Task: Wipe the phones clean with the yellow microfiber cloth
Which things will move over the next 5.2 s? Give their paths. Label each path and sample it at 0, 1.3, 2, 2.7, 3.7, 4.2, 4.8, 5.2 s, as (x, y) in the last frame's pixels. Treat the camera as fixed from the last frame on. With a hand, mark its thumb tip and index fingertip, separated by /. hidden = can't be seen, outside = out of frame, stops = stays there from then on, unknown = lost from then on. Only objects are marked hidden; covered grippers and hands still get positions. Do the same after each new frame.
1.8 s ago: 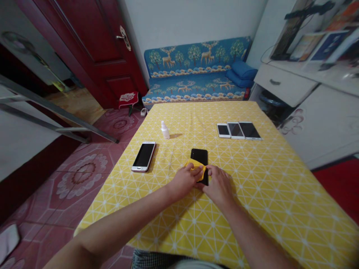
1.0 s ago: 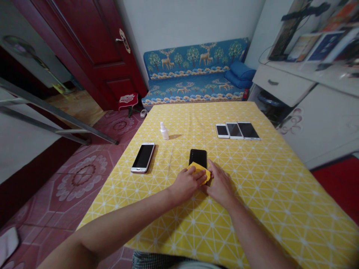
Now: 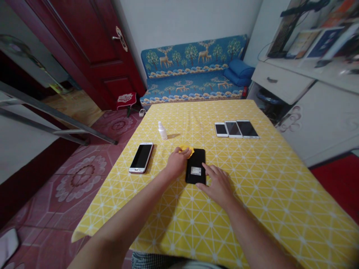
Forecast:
yellow microfiber cloth: (187, 150) (182, 179) (180, 164) (186, 154) (179, 163) (180, 151) (186, 157) (189, 165)
black smartphone: (196, 166) (196, 164) (205, 162) (203, 164) stops
left hand: (183, 159)/(192, 151) (188, 196)/(189, 180) (194, 176)/(190, 166) (185, 165)/(192, 160) (201, 174)/(191, 163) (200, 175)/(191, 151) (197, 177)/(197, 162) (200, 181)/(200, 174)
right hand: (200, 182)/(202, 164) (199, 179)/(202, 165) (206, 176)/(203, 168) (207, 171)/(210, 157) (208, 172)/(210, 157) (207, 180)/(206, 161) stops

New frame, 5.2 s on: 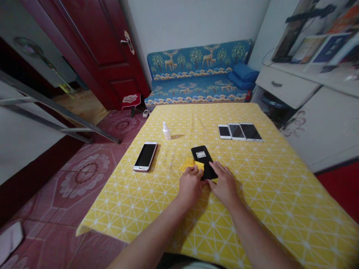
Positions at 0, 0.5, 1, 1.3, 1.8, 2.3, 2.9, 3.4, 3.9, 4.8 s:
yellow microfiber cloth: (192, 165) (193, 165) (195, 167) (196, 166) (196, 167) (197, 169) (188, 171) (189, 170) (191, 168) (192, 168)
black smartphone: (205, 163) (205, 163) (206, 160) (208, 159) (207, 159) (203, 154) (198, 156) (201, 169) (225, 159) (227, 153)
left hand: (204, 181)/(203, 174) (200, 180)/(204, 174) (196, 174)/(202, 172) (194, 173)/(201, 171) (195, 174)/(201, 170) (202, 175)/(200, 162) (186, 160)/(189, 162) (185, 158)/(188, 158) (189, 160)/(189, 157) (189, 160)/(191, 158)
right hand: (210, 178)/(209, 162) (210, 176)/(210, 164) (211, 174)/(210, 166) (211, 174)/(210, 167) (213, 174)/(211, 164) (210, 174)/(208, 162) (214, 169)/(216, 156) (214, 168)/(213, 165) (239, 162)/(240, 160) (228, 164)/(229, 161)

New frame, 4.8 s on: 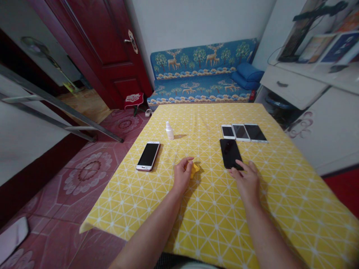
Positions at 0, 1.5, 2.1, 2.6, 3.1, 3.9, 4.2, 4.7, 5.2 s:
yellow microfiber cloth: (195, 169) (200, 177) (201, 176) (201, 177) (215, 171) (205, 176) (206, 176) (183, 155) (201, 181)
white smartphone: (148, 155) (149, 155) (149, 155) (171, 153) (201, 166) (205, 160) (205, 160) (205, 160) (203, 169)
left hand: (192, 161)/(194, 159) (156, 159)/(143, 148) (155, 157)/(140, 148) (176, 161)/(165, 146) (203, 172)/(199, 162) (207, 169)/(205, 165) (215, 179)/(210, 169) (187, 158)/(187, 164) (192, 188)/(203, 179)
right hand: (232, 166)/(233, 162) (205, 174)/(204, 174) (205, 174)/(204, 175) (206, 174)/(206, 174) (221, 165)/(223, 172) (211, 172)/(212, 177) (211, 171)/(211, 175) (212, 168)/(213, 165) (200, 186)/(211, 159)

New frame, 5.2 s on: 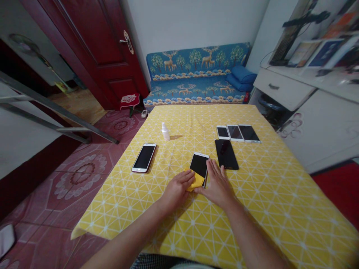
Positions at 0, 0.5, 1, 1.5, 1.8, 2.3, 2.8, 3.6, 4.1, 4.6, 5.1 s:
yellow microfiber cloth: (196, 181) (196, 161) (198, 161) (196, 182) (199, 164) (202, 160) (198, 183) (202, 160) (205, 153) (200, 166) (193, 181)
left hand: (187, 188)/(198, 179) (189, 168)/(199, 162) (190, 167)/(199, 162) (187, 192)/(200, 181) (194, 173)/(201, 165) (196, 166)/(202, 161) (187, 195)/(201, 185) (199, 165)/(204, 160) (201, 158)/(203, 156) (195, 176)/(204, 167) (182, 189)/(196, 179)
right hand: (196, 186)/(206, 159) (197, 186)/(203, 161) (197, 185)/(204, 161) (200, 185)/(204, 162) (197, 185)/(204, 161) (197, 186)/(206, 159) (199, 187)/(206, 159) (198, 184)/(206, 158) (199, 180)/(205, 159) (199, 179)/(206, 159) (202, 181)/(204, 160)

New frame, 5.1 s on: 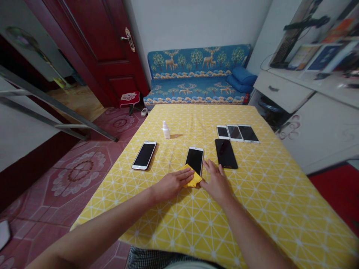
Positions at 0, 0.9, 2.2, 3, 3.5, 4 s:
yellow microfiber cloth: (194, 179) (186, 176) (188, 160) (186, 154) (184, 167) (192, 160)
white smartphone: (194, 162) (194, 162) (194, 165) (195, 165) (196, 170) (197, 171)
left hand: (182, 187)/(197, 177) (175, 185)/(188, 173) (185, 169)/(188, 160) (182, 159)/(188, 154) (176, 176)/(186, 166) (186, 166)/(193, 159)

